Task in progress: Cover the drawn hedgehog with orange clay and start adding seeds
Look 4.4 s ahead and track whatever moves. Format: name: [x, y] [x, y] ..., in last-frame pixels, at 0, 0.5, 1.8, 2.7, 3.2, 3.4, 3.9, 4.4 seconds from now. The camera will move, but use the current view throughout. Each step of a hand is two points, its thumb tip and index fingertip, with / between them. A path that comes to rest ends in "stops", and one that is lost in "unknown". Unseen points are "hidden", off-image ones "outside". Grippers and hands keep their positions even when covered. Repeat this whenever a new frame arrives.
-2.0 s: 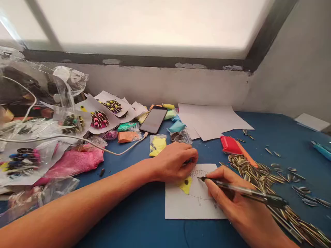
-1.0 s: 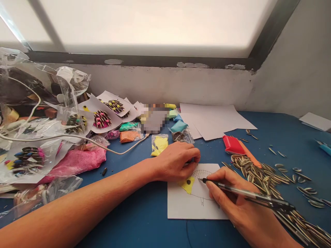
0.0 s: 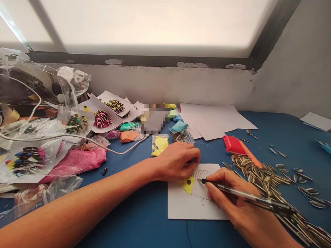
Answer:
black and clear pen: [246, 196] [256, 192] [255, 192] [253, 192] [256, 191] [254, 191] [259, 191] [257, 191]
right hand: [207, 182]/[206, 188] [213, 178]/[213, 183] [214, 177]/[214, 182] [213, 178]/[213, 185] [215, 178]/[215, 184] [215, 179]/[216, 185] [216, 178]/[217, 185] [215, 177]/[215, 182]

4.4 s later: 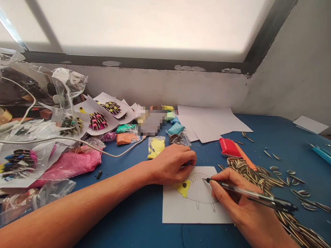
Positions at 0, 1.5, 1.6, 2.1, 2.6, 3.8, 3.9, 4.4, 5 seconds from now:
black and clear pen: [250, 194] [254, 197] [253, 196] [255, 198] [261, 199] stops
right hand: [210, 180]/[210, 185] [212, 181]/[213, 187] [212, 181]/[213, 187] [215, 183]/[216, 191] [217, 183]/[217, 189] stops

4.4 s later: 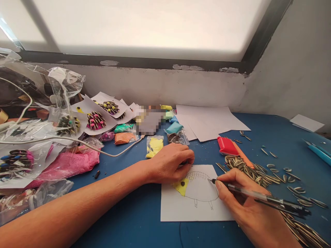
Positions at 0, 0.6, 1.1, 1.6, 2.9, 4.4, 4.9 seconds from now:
black and clear pen: [259, 196] [257, 197] [263, 198] [267, 200] [267, 198] [275, 195] [271, 194]
left hand: [188, 164]/[187, 167] [188, 164]/[187, 167] [188, 165]/[187, 167] [187, 165]/[187, 167] [188, 165]/[188, 167] [187, 165]/[189, 166] [191, 164]/[200, 168]
right hand: [215, 179]/[216, 186] [216, 181]/[217, 188] [218, 180]/[219, 189] [221, 182]/[223, 192] [222, 181]/[224, 193] [229, 187]/[237, 203] [230, 188]/[236, 206]

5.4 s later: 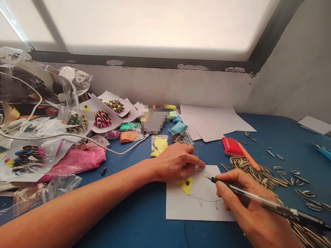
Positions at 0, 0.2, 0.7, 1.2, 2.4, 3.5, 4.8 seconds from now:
black and clear pen: [266, 203] [254, 195] [249, 194] [251, 197] [254, 197] [257, 198] [261, 200]
right hand: [217, 182]/[216, 184] [214, 179]/[213, 185] [211, 181]/[210, 186] [212, 181]/[211, 186] [214, 183]/[213, 188] [215, 182]/[215, 189] [220, 184]/[218, 190]

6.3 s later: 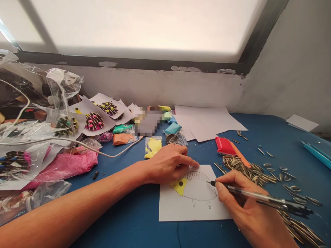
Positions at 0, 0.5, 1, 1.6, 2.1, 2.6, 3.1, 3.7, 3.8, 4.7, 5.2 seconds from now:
black and clear pen: [259, 197] [254, 197] [256, 198] [258, 197] [259, 197] [265, 199] [262, 198] [270, 199] [271, 199] [264, 200] [270, 202]
right hand: [216, 180]/[217, 190] [214, 182]/[215, 189] [215, 183]/[216, 193] [217, 180]/[218, 191] [218, 182]/[218, 193] [220, 182]/[222, 192] [218, 182]/[221, 192] [224, 182]/[226, 197] [223, 183]/[227, 197] [221, 182]/[223, 194] [225, 181]/[227, 194]

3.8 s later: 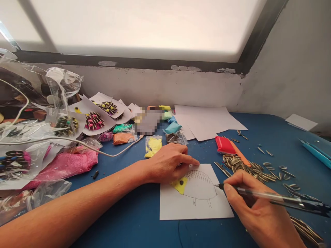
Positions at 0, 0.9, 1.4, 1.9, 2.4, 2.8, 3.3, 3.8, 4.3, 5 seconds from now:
black and clear pen: [272, 197] [265, 198] [270, 200] [258, 201] [266, 203] [258, 194] [258, 199] [255, 200] [253, 201] [259, 198]
paper with hedgehog drawing: [192, 192] [192, 192] [192, 192] [192, 192] [197, 193] [198, 194] [200, 196] [200, 196] [201, 197] [201, 193]
left hand: [190, 164]/[199, 166] [189, 164]/[199, 167] [189, 164]/[199, 166] [186, 164]/[188, 166] [188, 165]/[187, 168] [190, 167]/[190, 171] [193, 162]/[190, 171] [197, 169]/[194, 170] [194, 161]/[191, 168] [192, 162]/[194, 166]
right hand: [224, 182]/[227, 196] [221, 181]/[224, 193] [226, 180]/[227, 193] [213, 183]/[213, 195] [214, 183]/[215, 191] [217, 179]/[216, 190] [216, 182]/[216, 194] [217, 183]/[216, 194] [216, 185]/[214, 194] [217, 181]/[215, 192]

